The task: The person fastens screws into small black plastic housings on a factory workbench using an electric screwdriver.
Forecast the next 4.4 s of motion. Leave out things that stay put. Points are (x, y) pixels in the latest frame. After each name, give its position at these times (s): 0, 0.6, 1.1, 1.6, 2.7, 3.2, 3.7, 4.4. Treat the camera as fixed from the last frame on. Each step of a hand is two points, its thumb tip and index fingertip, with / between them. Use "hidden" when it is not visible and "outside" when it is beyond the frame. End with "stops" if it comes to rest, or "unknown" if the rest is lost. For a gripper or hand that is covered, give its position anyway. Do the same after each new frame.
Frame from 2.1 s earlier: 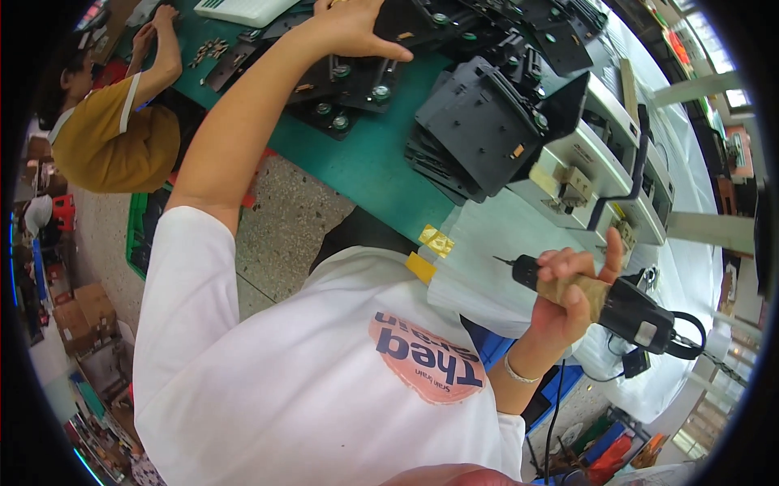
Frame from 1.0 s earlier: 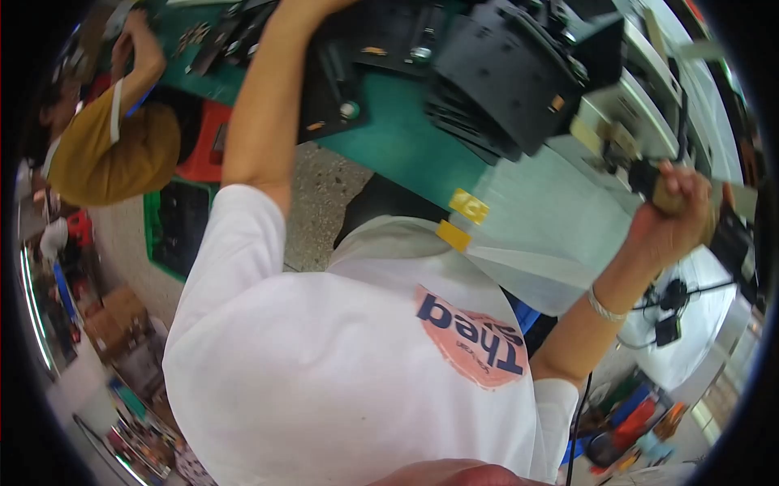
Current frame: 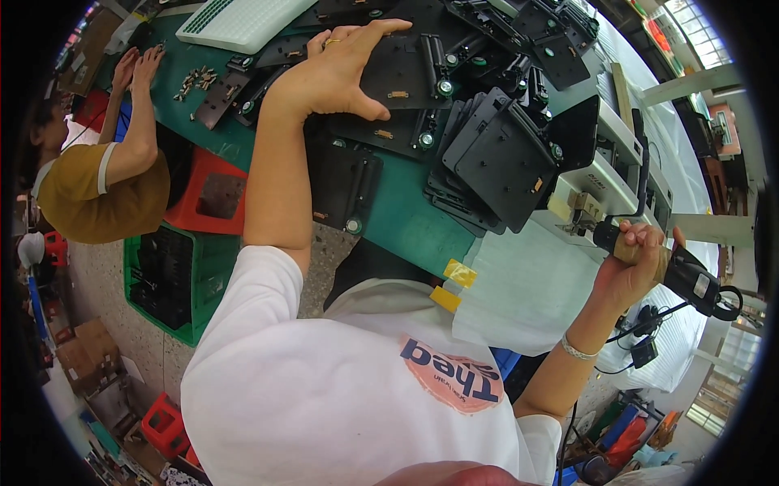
electric screwdriver with taped grip: (663, 264) (661, 263) (664, 263) (657, 276) (629, 314) stops
black plastic housing plate: (341, 185) (341, 185) (341, 185) (341, 185) (341, 185) (334, 206) (351, 229) (521, 299)
black plastic housing plate: (396, 70) (396, 91) (390, 108) (388, 119) stops
left hand: (374, 113)/(407, 29) (362, 137)/(408, 60) (371, 136)/(402, 60) (398, 57)/(397, 26) (408, 39)/(408, 11) (386, 22)/outside (358, 94)/(368, 2) (473, 323)/(537, 289)
right hand: (652, 235)/(673, 224) (655, 234)/(674, 224) (659, 237)/(679, 224) (653, 266)/(673, 236) (488, 312)/(489, 295) (364, 206)/(362, 212) (402, 221)/(391, 228) (556, 307)/(554, 301)

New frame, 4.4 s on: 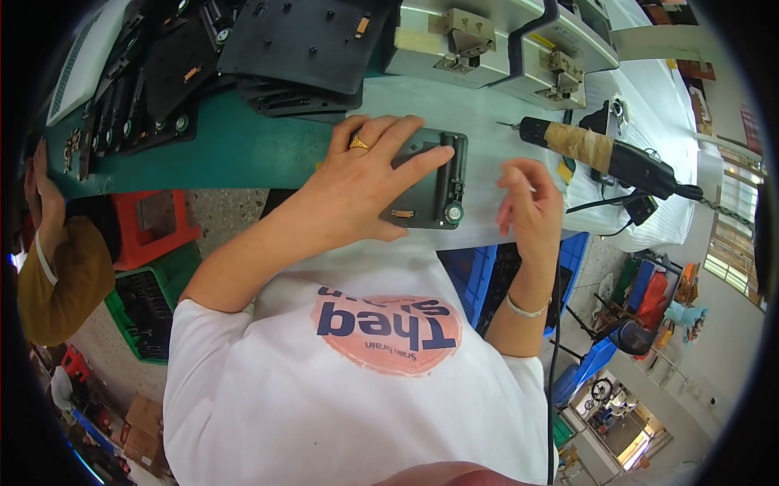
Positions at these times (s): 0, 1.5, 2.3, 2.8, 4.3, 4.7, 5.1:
electric screwdriver with taped grip: (602, 154) (639, 123) (608, 64) (604, 57) (597, 184) (606, 194) (606, 196)
black plastic housing plate: (404, 177) (404, 159) (404, 157) (405, 159) (406, 150) stops
left hand: (393, 227)/(448, 157) (409, 218)/(436, 149) (405, 217)/(432, 146) (404, 218)/(433, 148) (413, 197)/(448, 193) (447, 194)/(454, 176) (446, 189)/(449, 180)
right hand: (497, 174)/(495, 166) (708, 183)/(685, 88) (601, 15)/(642, 2) (573, 8)/outside (603, 175)/(571, 170) (615, 189)/(591, 179) (615, 195)/(588, 183)

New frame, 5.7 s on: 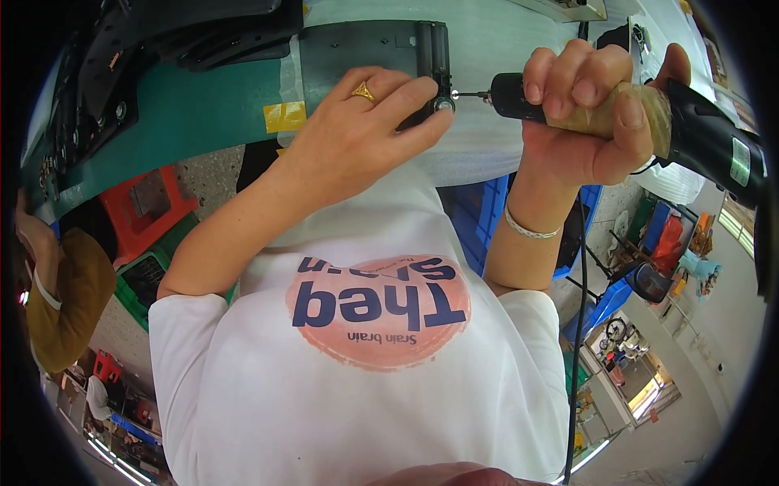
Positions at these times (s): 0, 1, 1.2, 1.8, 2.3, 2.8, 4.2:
electric screwdriver with taped grip: (635, 119) (610, 103) (611, 108) (609, 95) (609, 84) hidden (664, 29)
left hand: (403, 135)/(444, 118) (405, 136)/(447, 118) (409, 138)/(448, 120) (414, 139)/(446, 119) (410, 141)/(443, 117) (414, 138)/(444, 115) (416, 132)/(409, 111)
right hand: (647, 118)/(681, 53) (535, 72)/(644, 1) (541, 88)/(549, 76) (534, 82)/(594, 25) (514, 67)/(609, 12) unknown

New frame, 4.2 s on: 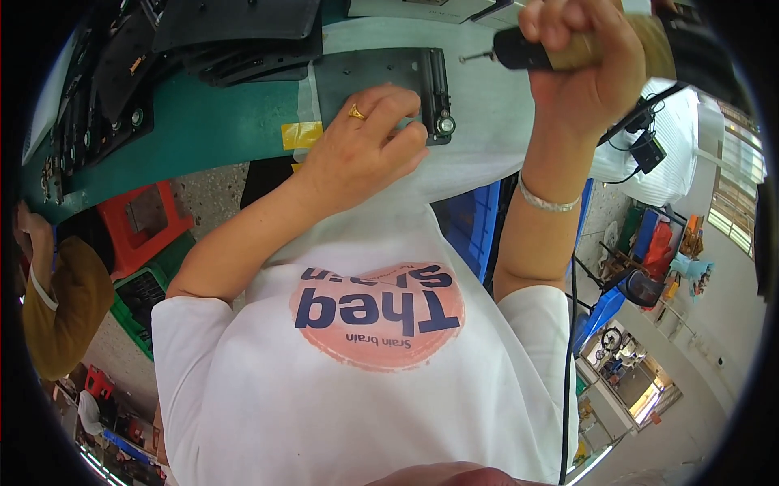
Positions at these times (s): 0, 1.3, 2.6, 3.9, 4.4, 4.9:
electric screwdriver with taped grip: (633, 49) (605, 161) (603, 171) (601, 164) (595, 138) (583, 183)
left hand: (416, 153)/(411, 133) (412, 147)/(439, 121) (413, 147)/(442, 124) stops
right hand: (602, 0)/outside (566, 128)/(629, 83) (595, 156)/(574, 153) (564, 136)/(622, 98) (548, 111)/(590, 85) (535, 144)/(526, 147)

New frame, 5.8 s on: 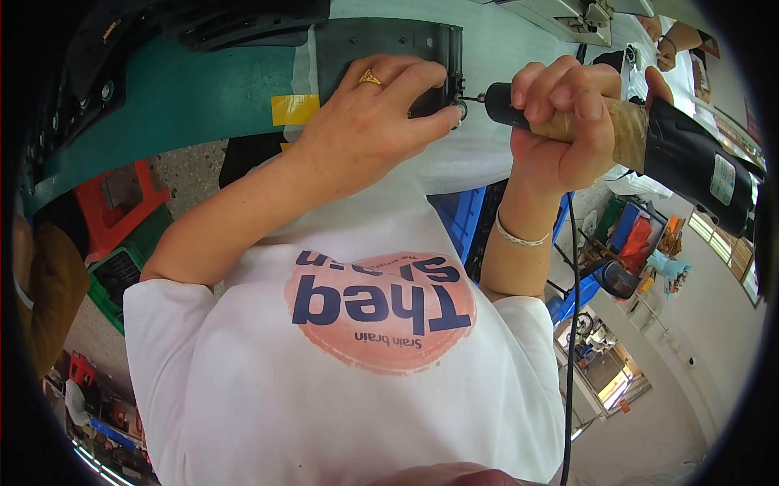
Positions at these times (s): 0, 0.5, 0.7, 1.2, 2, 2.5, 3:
electric screwdriver with taped grip: (627, 134) (614, 133) (625, 143) (613, 155) (709, 111) (704, 105) (709, 80)
left hand: (417, 132)/(449, 117) (420, 132)/(450, 117) (419, 133)/(450, 116) (416, 131)/(448, 117) (388, 135)/(421, 76) (385, 135)/(417, 75) (389, 135)/(415, 81)
right hand: (586, 83)/(644, 58) (546, 78)/(626, 71) (568, 91)/(638, 85) (555, 87)/(641, 91) (690, 57)/(685, 59) (679, 49)/(678, 53) unknown

